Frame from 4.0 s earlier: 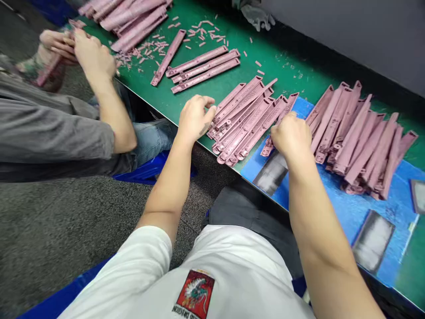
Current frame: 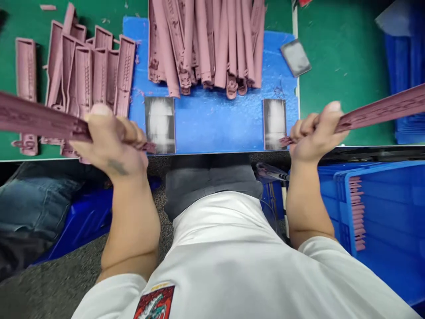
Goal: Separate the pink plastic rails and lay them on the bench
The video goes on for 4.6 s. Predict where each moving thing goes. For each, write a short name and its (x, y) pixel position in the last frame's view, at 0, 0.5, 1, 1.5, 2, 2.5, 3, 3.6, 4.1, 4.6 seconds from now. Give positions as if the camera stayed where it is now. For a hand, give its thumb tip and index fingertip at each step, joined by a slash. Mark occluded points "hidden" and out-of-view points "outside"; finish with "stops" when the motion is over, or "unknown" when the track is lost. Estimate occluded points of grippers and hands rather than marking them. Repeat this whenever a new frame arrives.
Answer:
pink plastic rail: (359, 118) (363, 117) (321, 110) (356, 111) (349, 85) (357, 97) (365, 45) (395, 39) (347, 20) (335, 7)
pink plastic rail: (56, 125) (65, 126) (121, 116) (81, 166) (14, 68) (27, 80) (42, 39) (64, 62) (90, 24) (93, 11)
left hand: (95, 94)/(100, 130) (85, 91)/(100, 131) (141, 153)/(143, 139) (81, 125)/(73, 91) (109, 52)/(102, 90) (67, 28)/(100, 89) (64, 53)/(73, 80) (55, 54)/(83, 78) (130, 36)/(114, 49) (118, 24)/(106, 30)
right hand: (355, 85)/(327, 120) (353, 87)/(327, 122) (304, 138)/(308, 126) (355, 107)/(342, 106) (348, 64)/(331, 91) (360, 60)/(325, 101) (393, 31)/(339, 83) (356, 41)/(325, 81) (315, 21)/(306, 66) (308, 37)/(302, 52)

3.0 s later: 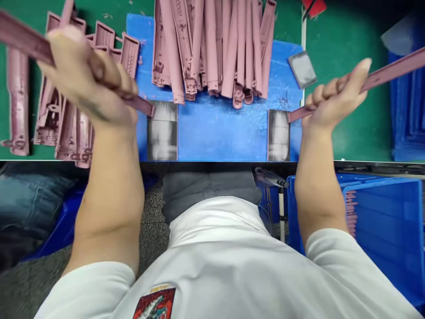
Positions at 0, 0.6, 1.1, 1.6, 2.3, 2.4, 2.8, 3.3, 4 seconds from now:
pink plastic rail: (365, 83) (393, 84) (350, 57) (339, 41) (348, 29) (363, 26) (383, 42) (338, 165) (368, 160)
pink plastic rail: (56, 58) (74, 79) (105, 45) (111, 30) (101, 13) (113, 12) (74, 3) (114, 199) (26, 188)
left hand: (76, 69)/(83, 97) (66, 70)/(93, 95) (143, 54)/(127, 69) (131, 40)/(119, 47) (138, 33)/(126, 46) (133, 31)/(127, 55) (124, 33)/(124, 83) (149, 126)/(150, 145) (134, 140)/(136, 168)
right hand: (391, 77)/(339, 112) (358, 83)/(326, 109) (321, 54)/(309, 92) (312, 63)/(306, 77) (307, 43)/(303, 79) (340, 36)/(312, 83) (355, 63)/(315, 101) (318, 124)/(298, 136) (323, 144)/(309, 159)

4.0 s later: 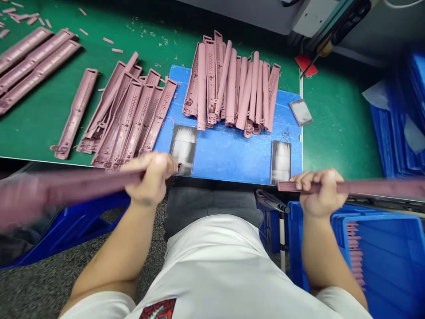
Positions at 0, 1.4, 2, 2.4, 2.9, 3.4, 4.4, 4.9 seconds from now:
pink plastic rail: (359, 187) (336, 129) (228, 74) (212, 68) (212, 68) hidden hidden hidden
pink plastic rail: (83, 184) (133, 131) (203, 75) (193, 64) (193, 64) hidden hidden hidden
pink plastic rail: (158, 120) (158, 120) (158, 120) (158, 120) (169, 124) (215, 109) (356, 149) (358, 142)
pink plastic rail: hidden hidden hidden hidden hidden (122, 116) (130, 100) (110, 87)
left hand: (169, 154)/(159, 176) (197, 95)/(197, 85) (203, 131)/(219, 102) (118, 118)/(116, 102) (119, 187)/(135, 183) (135, 121)/(135, 128) (162, 94)/(145, 118) (145, 73)/(145, 107)
right hand: (320, 170)/(309, 183) (293, 81)/(280, 84) (224, 95)/(222, 77) (191, 116)/(189, 110) (162, 124)/(177, 130) (200, 143)/(219, 148) (347, 129)/(333, 147) (341, 120)/(336, 140)

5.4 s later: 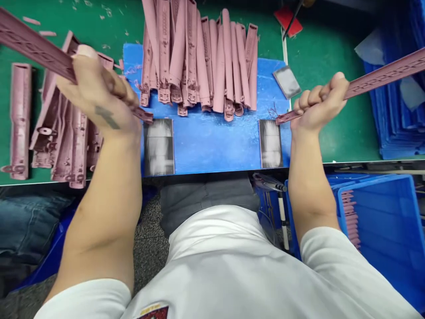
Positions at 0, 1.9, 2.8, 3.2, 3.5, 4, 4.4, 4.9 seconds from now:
pink plastic rail: (359, 86) (333, 57) (350, 170) (373, 70) (369, 138) (357, 151) (311, 173) (334, 63)
pink plastic rail: (66, 67) (104, 45) (94, 230) (47, 52) (68, 117) (46, 165) (71, 223) (103, 189)
left hand: (79, 72)/(97, 104) (116, 55)/(118, 85) (144, 133)/(142, 160) (132, 80)/(140, 123) (141, 126)/(130, 155) (137, 138)/(129, 171) (130, 146)/(143, 161) unknown
right hand: (345, 96)/(330, 118) (315, 50)/(304, 89) (328, 131)/(301, 145) (325, 78)/(297, 110) (322, 130)/(303, 155) (314, 135)/(300, 154) (299, 136)/(283, 146) (302, 76)/(292, 106)

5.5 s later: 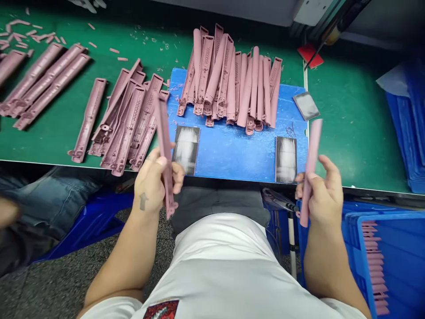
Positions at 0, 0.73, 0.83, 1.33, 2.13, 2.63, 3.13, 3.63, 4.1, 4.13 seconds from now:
pink plastic rail: (311, 170) (345, 149) (343, 137) (382, 131) (344, 93) (313, 105) (316, 102) (333, 100) (373, 129) (371, 135)
pink plastic rail: (165, 155) (62, 120) (88, 76) (133, 104) (166, 76) (173, 86) (164, 81) (153, 78) (129, 107) (126, 111)
left hand: (165, 155)/(174, 151) (155, 116)/(158, 129) (154, 98)/(160, 118) (160, 78)/(176, 113) (183, 89)/(172, 104) (181, 93)/(171, 103) (183, 93)/(172, 105) (166, 97)/(163, 109) (147, 94)/(152, 114) (155, 95)/(156, 114)
right hand: (314, 172)/(315, 161) (326, 142)/(329, 139) (331, 135)/(334, 130) (378, 106)/(348, 137) (319, 94)/(321, 117) (302, 90)/(308, 114) (301, 94)/(307, 117) (320, 90)/(318, 119) (359, 100)/(342, 133) (355, 101)/(340, 132)

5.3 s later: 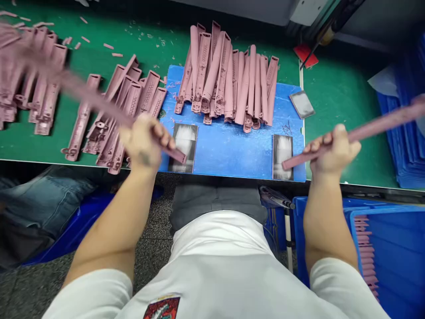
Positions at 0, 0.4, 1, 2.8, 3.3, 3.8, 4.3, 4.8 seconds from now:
pink plastic rail: (359, 134) (319, 219) (341, 225) (274, 74) (282, 88) stops
pink plastic rail: (100, 102) (142, 218) (105, 212) hidden hidden hidden hidden hidden
pink plastic rail: hidden hidden hidden (109, 112) (26, 67) (8, 56) (116, 110) (121, 86)
pink plastic rail: (153, 108) (153, 108) (153, 108) (153, 108) (160, 122) (261, 92) (367, 134) (344, 126)
left hand: (154, 112)/(156, 135) (176, 167)/(178, 173) (157, 166)/(167, 175) (135, 148)/(140, 134) (84, 147)/(91, 140) (83, 107)/(118, 129) (147, 95)/(142, 118) (147, 80)/(140, 109)
right hand: (341, 121)/(328, 142) (299, 182)/(292, 186) (319, 184)/(303, 184) (228, 118)/(229, 119) (150, 122)/(164, 126) (222, 114)/(225, 100) (332, 117)/(309, 134) (374, 113)/(331, 136)

